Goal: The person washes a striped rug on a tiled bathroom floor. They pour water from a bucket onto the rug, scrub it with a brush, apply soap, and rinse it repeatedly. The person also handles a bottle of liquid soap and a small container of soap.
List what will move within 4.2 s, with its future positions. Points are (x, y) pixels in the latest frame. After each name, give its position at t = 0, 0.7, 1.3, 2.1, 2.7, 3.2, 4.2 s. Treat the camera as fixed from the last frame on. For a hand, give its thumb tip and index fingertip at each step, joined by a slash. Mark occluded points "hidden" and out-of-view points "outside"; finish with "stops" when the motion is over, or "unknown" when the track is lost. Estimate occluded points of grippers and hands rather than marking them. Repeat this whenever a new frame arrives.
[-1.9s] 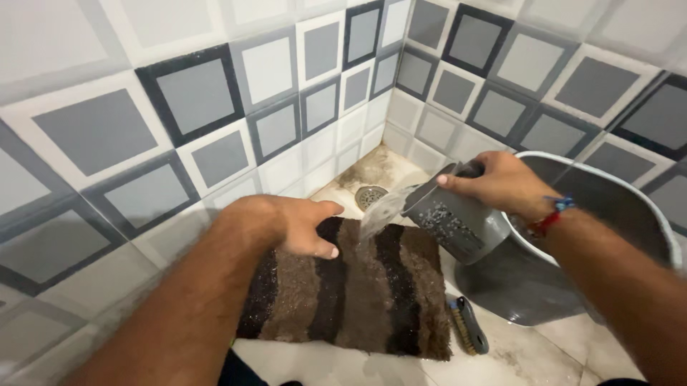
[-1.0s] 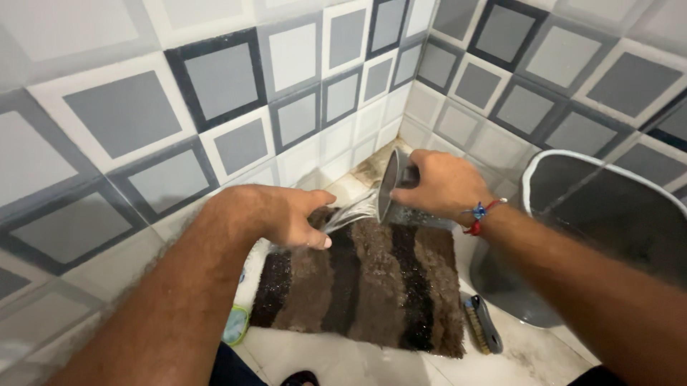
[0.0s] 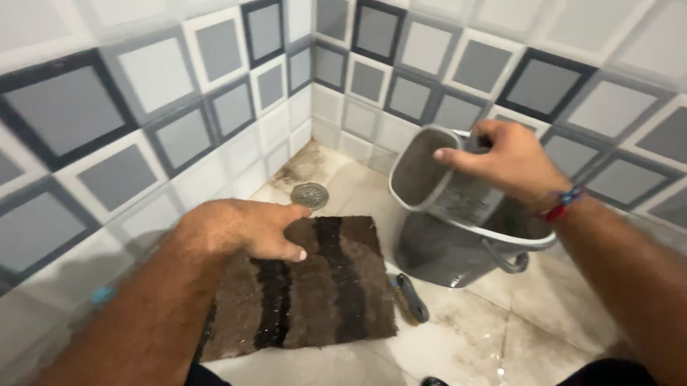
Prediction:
gray plastic mug: (442, 180) (541, 298) (539, 282) (569, 248) hidden hidden hidden
gray scrub brush: (409, 298) (409, 298) (409, 298) (397, 287) (389, 280) (345, 298) (319, 335)
brown and black striped rug: (301, 287) (301, 287) (301, 287) (301, 287) (301, 287) (301, 287) (296, 311)
left hand: (297, 259)/(304, 213) (332, 257)/(337, 218) (329, 257)/(334, 218) (325, 260)/(327, 224) (269, 306)/(264, 278) (299, 332)/(282, 284) (297, 371)/(284, 336)
right hand: (446, 159)/(472, 161) (525, 263)/(498, 254) (562, 245)/(548, 239) (403, 285)/(391, 262) (384, 295)/(403, 286) (355, 318)/(358, 296) (324, 357)/(324, 325)

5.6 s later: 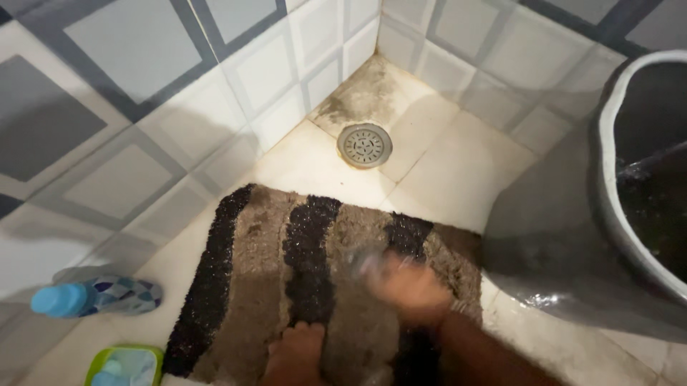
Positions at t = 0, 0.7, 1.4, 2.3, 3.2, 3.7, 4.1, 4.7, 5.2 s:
gray scrub brush: (370, 265) (419, 231) (400, 247) (308, 320) (315, 216) (297, 181) (369, 236) (390, 236) (373, 285)
brown and black striped rug: (331, 295) (331, 293) (336, 305) (344, 290) (341, 282) (338, 287) (345, 294) stops
left hand: (325, 380)/(319, 339) (325, 385)/(316, 335) (328, 371)/(275, 291) (316, 371)/(281, 275) stops
right hand: (385, 274)/(373, 254) (417, 260)/(427, 237) (405, 269)/(417, 238) (330, 337)/(310, 311) (320, 235)/(326, 206) (302, 200)/(305, 171) (376, 260)/(369, 230) (390, 261)/(399, 232) (378, 308)/(393, 266)

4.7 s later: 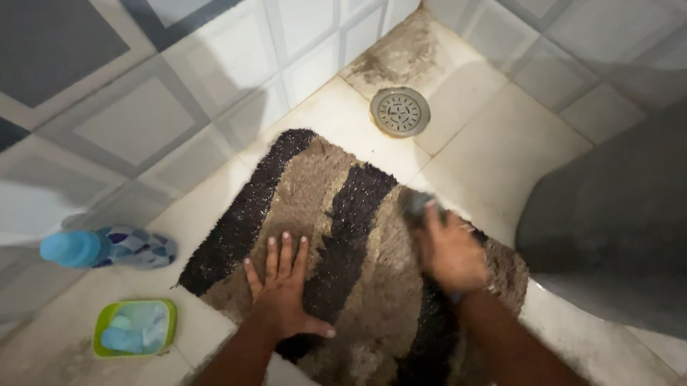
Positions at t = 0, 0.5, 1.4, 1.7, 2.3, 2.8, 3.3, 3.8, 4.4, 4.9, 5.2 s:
gray scrub brush: (421, 210) (399, 259) (418, 233) (409, 174) (399, 276) (365, 271) (474, 212) (474, 288) (445, 186) (464, 273) (453, 322)
brown and black striped rug: (360, 268) (361, 264) (352, 234) (352, 223) (360, 218) (363, 220) (361, 218) (370, 231) (361, 236) (368, 255) (381, 283)
left hand: (331, 340)/(300, 237) (335, 339)/(301, 239) (360, 289)/(292, 232) (367, 273)/(307, 237) (329, 341)/(300, 236) (332, 342)/(302, 237) (336, 330)/(302, 235) (309, 292)/(315, 209) (361, 294)/(288, 249) (322, 292)/(306, 216) (335, 256)/(325, 207)
right hand: (419, 236)/(431, 207) (402, 283)/(422, 242) (427, 247)/(436, 216) (423, 191)/(421, 163) (419, 298)/(410, 259) (374, 278)/(395, 268) (459, 228)/(503, 192) (465, 311)/(499, 274) (448, 211)/(460, 190) (462, 298)/(489, 281) (464, 352)/(489, 325)

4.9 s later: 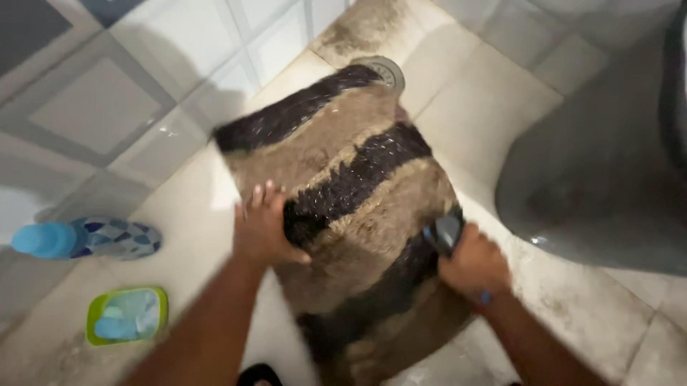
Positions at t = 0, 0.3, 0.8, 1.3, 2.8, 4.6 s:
gray scrub brush: (444, 235) (436, 282) (308, 222) (284, 197) (357, 206) (425, 206)
brown and black striped rug: (349, 225) (363, 251) (356, 225) (356, 208) (355, 220) (354, 235)
left hand: (305, 266)/(283, 193) (315, 229)/(301, 182) (302, 241)/(271, 207) (305, 242)/(275, 210) (336, 272)/(292, 205) (325, 297)/(292, 206)
right hand: (444, 258)/(469, 239) (448, 308)/(471, 281) (328, 240)/(318, 214) (309, 212)/(301, 190) (374, 229)/(355, 200) (434, 237)/(432, 206)

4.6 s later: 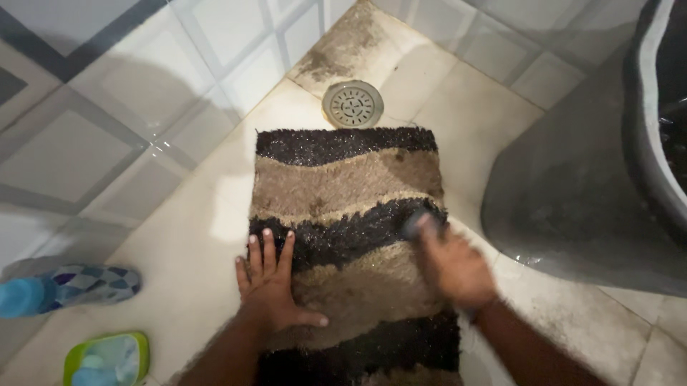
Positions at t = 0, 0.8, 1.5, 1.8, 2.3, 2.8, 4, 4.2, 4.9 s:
gray scrub brush: (422, 225) (389, 268) (396, 240) (425, 226) (426, 223) (323, 157) (393, 169) (394, 199) (292, 246)
brown and black striped rug: (352, 259) (354, 255) (359, 259) (355, 262) (362, 267) (347, 268) (340, 262) (341, 261) (358, 245)
left hand: (326, 327)/(287, 234) (329, 324)/(289, 232) (331, 323)/(292, 232) (329, 315)/(289, 234) (284, 264)/(266, 263) (350, 320)/(338, 314) (312, 305)/(251, 233) (312, 309)/(252, 235) (306, 307)/(247, 233)
right hand: (433, 256)/(429, 225) (398, 301)/(392, 265) (400, 268)/(406, 232) (417, 248)/(451, 229) (415, 239)/(429, 234) (333, 191)/(345, 148) (390, 205)/(407, 159) (401, 223)/(404, 173) (310, 270)/(305, 233)

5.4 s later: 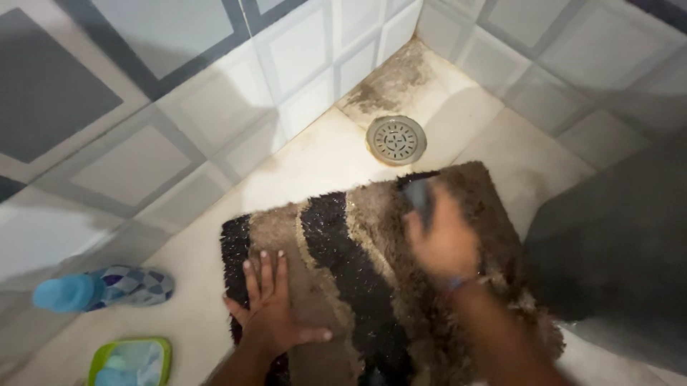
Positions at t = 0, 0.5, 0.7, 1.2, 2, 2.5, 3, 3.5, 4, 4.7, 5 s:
gray scrub brush: (419, 202) (457, 188) (408, 210) (456, 190) (354, 333) (494, 284) (486, 288) (425, 259) (487, 262) (505, 276) (498, 296)
brown and black striped rug: (381, 281) (375, 277) (385, 281) (384, 280) (381, 281) (372, 276) (382, 276) (335, 264) (335, 256) (340, 251) (342, 257)
left hand: (330, 340)/(279, 256) (333, 339)/(280, 256) (333, 338)/(281, 255) (333, 339)/(280, 254) (332, 334)/(281, 252) (331, 324)/(281, 248) (322, 319)/(279, 238) (341, 321)/(316, 246) (362, 346)/(329, 253) (361, 345)/(333, 254) (352, 354)/(333, 259)
right hand: (409, 218)/(433, 183) (448, 203)/(473, 172) (399, 228)/(419, 188) (444, 205)/(472, 169) (374, 352)/(369, 309) (481, 299)/(520, 267) (471, 301)/(502, 277) (418, 279)/(444, 244) (467, 285)/(481, 241) (490, 296)/(527, 260) (489, 323)/(521, 283)

